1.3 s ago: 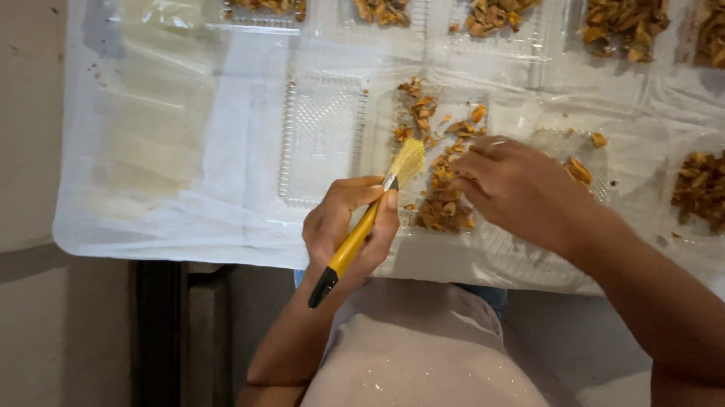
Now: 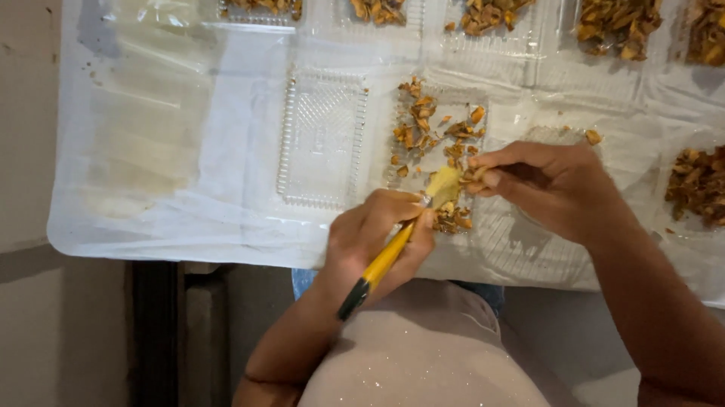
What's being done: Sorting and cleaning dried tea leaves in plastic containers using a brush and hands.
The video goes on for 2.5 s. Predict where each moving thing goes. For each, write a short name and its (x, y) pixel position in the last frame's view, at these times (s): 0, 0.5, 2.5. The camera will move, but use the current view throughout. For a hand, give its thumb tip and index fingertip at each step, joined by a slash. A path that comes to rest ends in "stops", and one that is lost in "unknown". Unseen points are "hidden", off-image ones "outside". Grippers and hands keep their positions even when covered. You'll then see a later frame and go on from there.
yellow-handled brush: (397, 243) (366, 233) (404, 254)
dried tea leaf piece: (476, 176) (561, 173) hidden
left hand: (429, 217)/(417, 216) (402, 205)/(400, 224) (428, 219)/(419, 242)
right hand: (489, 183)/(477, 162) (565, 184)/(561, 177) (486, 184)/(471, 166)

